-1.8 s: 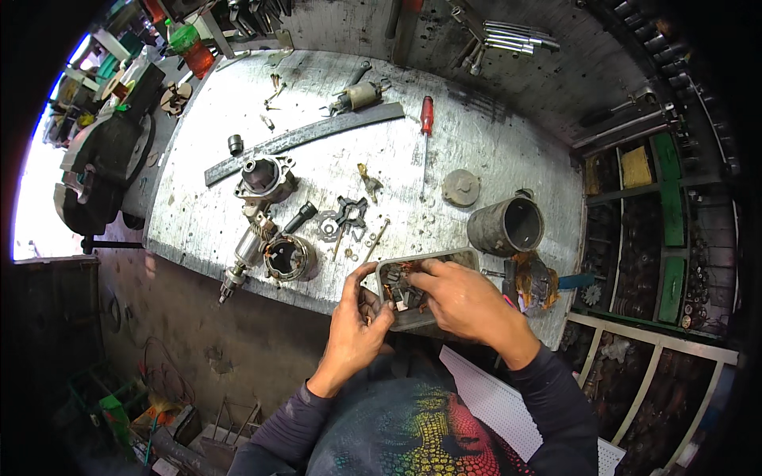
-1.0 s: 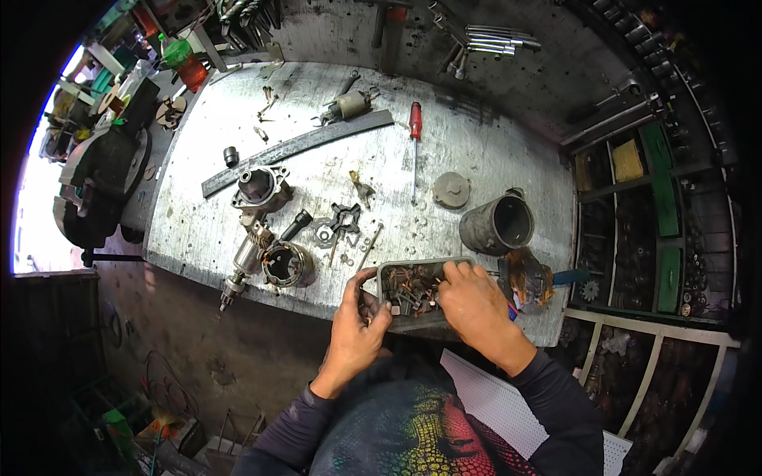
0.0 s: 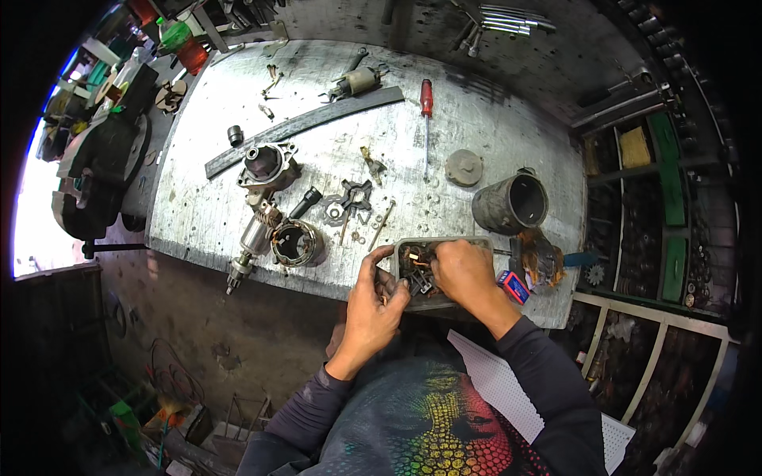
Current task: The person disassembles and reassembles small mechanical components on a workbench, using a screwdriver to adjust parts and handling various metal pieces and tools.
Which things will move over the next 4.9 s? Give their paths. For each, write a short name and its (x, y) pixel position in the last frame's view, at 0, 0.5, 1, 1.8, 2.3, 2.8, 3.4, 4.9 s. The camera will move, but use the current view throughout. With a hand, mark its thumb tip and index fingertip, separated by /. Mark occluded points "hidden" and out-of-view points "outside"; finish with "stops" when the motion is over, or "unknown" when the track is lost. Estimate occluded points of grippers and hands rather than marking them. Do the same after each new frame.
black brush holder plate: (356, 196) (356, 196) (356, 196) (356, 196) (356, 196) (356, 196) (356, 196) (436, 264)
carbon brush with copper lead: hidden hidden hidden (446, 277) (438, 282) (438, 281) (451, 281) (468, 277)
left hand: (402, 284)/(390, 250) (406, 285)/(395, 250) (407, 284)/(395, 249) (442, 286)/(440, 273) (434, 282)/(432, 282) (432, 277)/(433, 277) (444, 277)/(445, 263) (458, 280)/(438, 246)
right hand: (434, 262)/(444, 262) (427, 268)/(438, 261) (422, 271)/(429, 259) (451, 281)/(449, 263) (444, 278)/(445, 273) (447, 272)/(446, 265) (449, 293)/(459, 273) (473, 285)/(481, 259)

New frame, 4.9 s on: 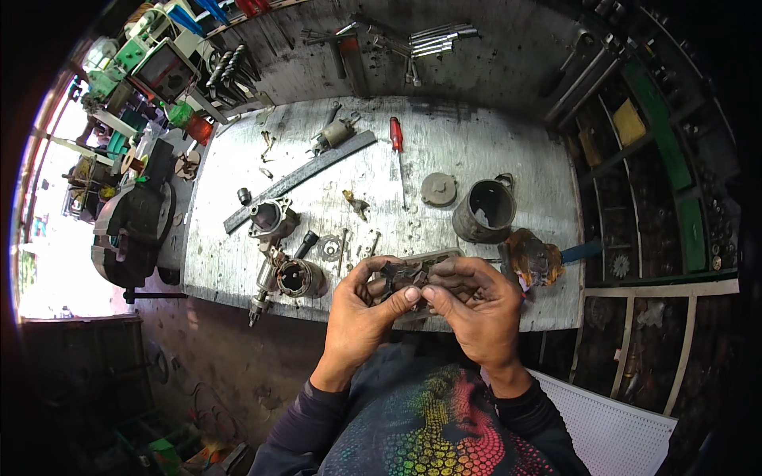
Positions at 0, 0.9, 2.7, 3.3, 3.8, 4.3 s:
black brush holder plate: (399, 277) (407, 290) (421, 332) (416, 324) (418, 331) (410, 340)
carbon brush with copper lead: (423, 283) (428, 293) (438, 320) (426, 321) (433, 325) (425, 333)
left hand: (415, 288)/(401, 262) (422, 301)/(413, 278) (399, 295)/(438, 290) (402, 312)/(435, 291) (416, 324)/(438, 308) (408, 316)/(430, 314)
right hand: (428, 290)/(434, 266) (437, 301)/(439, 293) (451, 328)/(448, 314) (445, 328)/(437, 316) (457, 330)/(443, 318) (455, 339)/(432, 325)

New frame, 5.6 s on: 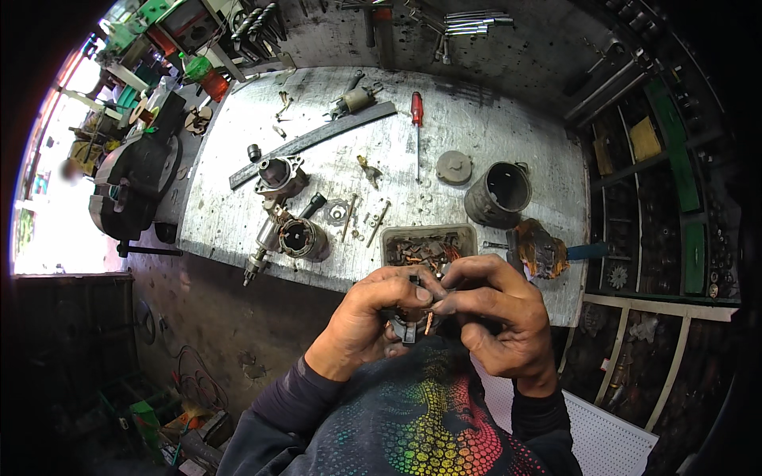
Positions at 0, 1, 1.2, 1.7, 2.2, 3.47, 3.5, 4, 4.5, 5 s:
black brush holder plate: (411, 314) (412, 314) (414, 313) (406, 316) (378, 301) (346, 268) stops
carbon brush with copper lead: (431, 309) (432, 308) (435, 306) (427, 307) (405, 300) (339, 229) (337, 229) (333, 228) (331, 214) (327, 211)
left hand: (417, 288)/(436, 297) (419, 286)/(438, 293) (418, 288)/(437, 294) (409, 283)/(432, 294) (400, 295)/(399, 286) (320, 244)/(307, 230) (322, 245)/(310, 231) (323, 246)/(314, 233) (327, 239)/(314, 233) (325, 237)/(304, 229)
right hand: (471, 325)/(445, 304) (471, 322)/(447, 301) (469, 322)/(447, 301) (458, 323)/(438, 304) (406, 315)/(408, 293) (340, 235)/(335, 227) (336, 235)/(332, 227) (331, 232)/(328, 226) (330, 214)/(328, 216) (325, 211)/(325, 206)

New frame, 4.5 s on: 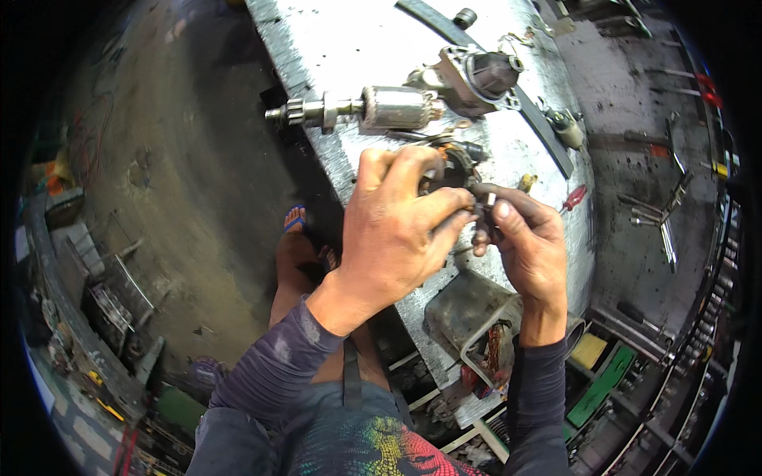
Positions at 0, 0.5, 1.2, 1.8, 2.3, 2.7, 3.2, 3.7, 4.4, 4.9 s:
carbon brush with copper lead: (489, 200) (501, 199) (492, 198) (470, 196) (477, 194) (484, 195) (480, 197) (482, 202) stops
left hand: (460, 217)/(464, 197) (463, 215)/(468, 183) (463, 211)/(465, 188) (453, 215)/(450, 189) (451, 205)/(453, 184) (456, 205)/(455, 187) (460, 215)/(458, 190) (457, 222)/(462, 198) stops
right hand: (498, 204)/(475, 188) (511, 205)/(496, 186) (502, 204)/(494, 183) (480, 210)/(479, 193) (485, 207)/(484, 192) (490, 206)/(488, 188) (486, 210)/(485, 195) (486, 215)/(488, 198) stops

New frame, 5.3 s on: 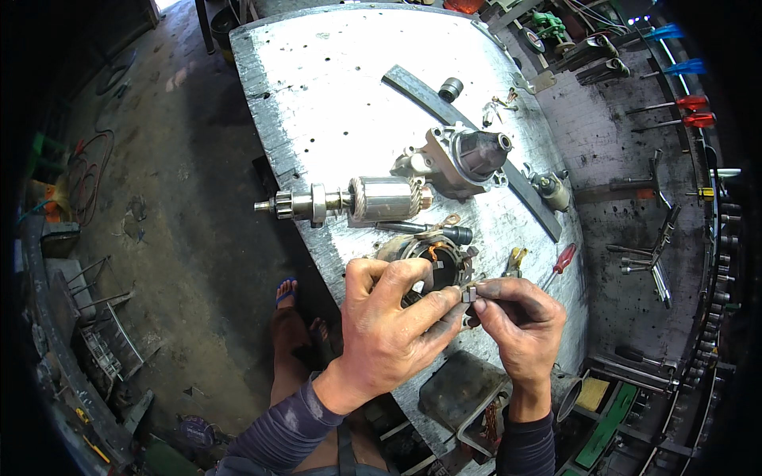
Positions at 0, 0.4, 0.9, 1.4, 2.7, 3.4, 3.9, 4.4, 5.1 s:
grey plastic tub of spare brushes: (469, 401) (469, 401) (469, 401) (469, 401) (487, 406) (505, 419) stops
carbon brush with copper lead: (472, 294) (471, 295) (465, 292) (462, 286) outside hidden hidden hidden hidden
left hand: (451, 314)/(453, 292) (450, 314)/(452, 293) (445, 309)/(448, 292) (424, 310)/(425, 276) (481, 451)/(507, 441) (421, 427)/(433, 405) (430, 425)/(448, 409) (433, 425)/(446, 407) (428, 423)/(438, 408)
right hand: (476, 305)/(478, 289) (476, 306)/(477, 289) (472, 305)/(474, 289) (465, 297)/(469, 283) outside (468, 402)/(472, 378) (455, 409)/(454, 394) (471, 428)/(469, 415) (473, 425)/(471, 412)

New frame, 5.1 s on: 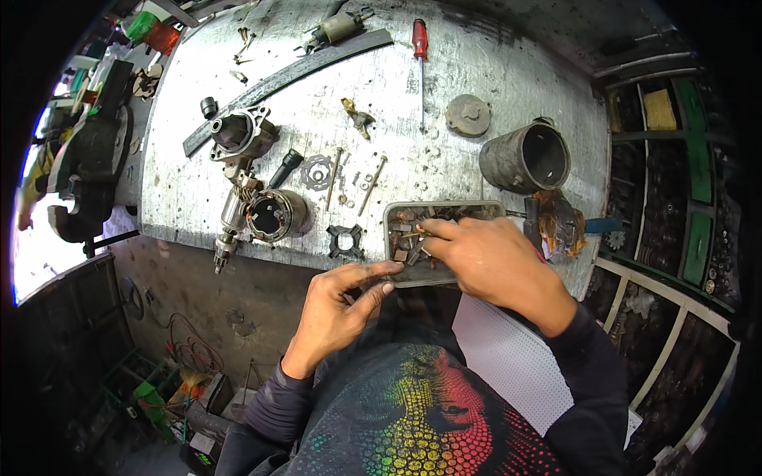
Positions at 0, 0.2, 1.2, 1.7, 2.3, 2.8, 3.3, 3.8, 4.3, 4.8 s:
carbon brush with copper lead: hidden hidden hidden hidden hidden hidden (438, 255) (378, 330) hidden hidden
left hand: (387, 289)/(393, 270) (388, 289)/(394, 268) (391, 288)/(398, 268) (391, 288)/(400, 267) (391, 288)/(399, 267) (388, 289)/(395, 267) (381, 291)/(388, 271) (361, 289)/(392, 290) (396, 283)/(372, 309) (400, 283)/(381, 305)
right hand: (453, 258)/(444, 247) (447, 250)/(440, 240) (443, 245)/(438, 234) (439, 245)/(446, 240) (437, 241)/(441, 237) (432, 239)/(426, 225) (444, 268)/(446, 248) (394, 338)/(395, 319) (431, 246)/(432, 243) (433, 257)/(428, 252)

